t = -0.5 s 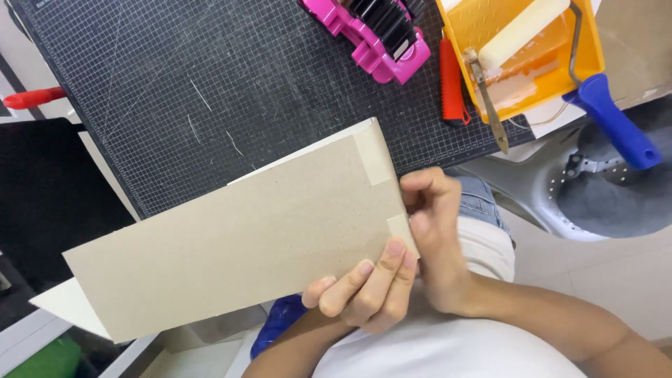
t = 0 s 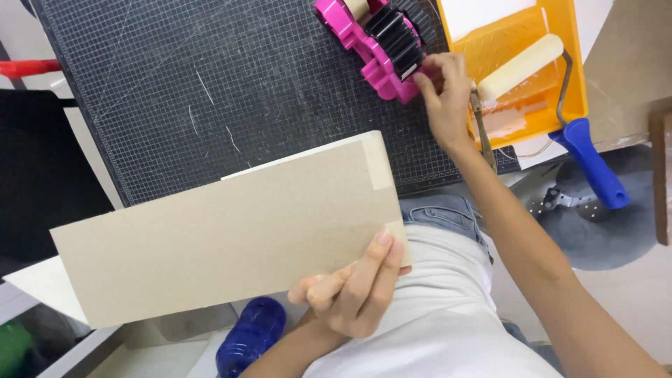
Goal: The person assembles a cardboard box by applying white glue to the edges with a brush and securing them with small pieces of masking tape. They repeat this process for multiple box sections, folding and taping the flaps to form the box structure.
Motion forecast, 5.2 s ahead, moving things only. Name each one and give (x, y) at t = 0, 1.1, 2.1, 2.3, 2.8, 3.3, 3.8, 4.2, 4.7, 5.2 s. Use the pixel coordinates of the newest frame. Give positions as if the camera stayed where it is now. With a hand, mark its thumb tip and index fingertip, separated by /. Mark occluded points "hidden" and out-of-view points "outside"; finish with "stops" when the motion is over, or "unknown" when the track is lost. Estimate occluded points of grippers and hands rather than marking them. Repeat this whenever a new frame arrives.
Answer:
grey and white cardboard box: (226, 233) (220, 240) (222, 240) (222, 238) (220, 239) (220, 239) (221, 239) (227, 238) (221, 260) (282, 223)
small piece of masking tape: (410, 70) (390, 214) (385, 208) (382, 207) (382, 205) (388, 205) (378, 203) (382, 202) (381, 220) (430, 194)
left hand: (395, 272)/(396, 250) (388, 260)/(392, 263) (391, 250)/(390, 267) (395, 251)/(392, 267) (395, 248)/(390, 267) (397, 246)/(389, 268) (399, 248)/(393, 265) (397, 250)/(401, 260) (401, 274)/(397, 244) (400, 203)/(433, 117)
right hand: (417, 74)/(419, 64) (419, 214)/(418, 205) (409, 214)/(416, 205) (410, 201)/(415, 194) (397, 181)/(416, 185) (398, 175)/(418, 183) (391, 212)/(366, 133) (383, 214)/(372, 144) (386, 161)/(367, 137) (405, 211)/(433, 235)

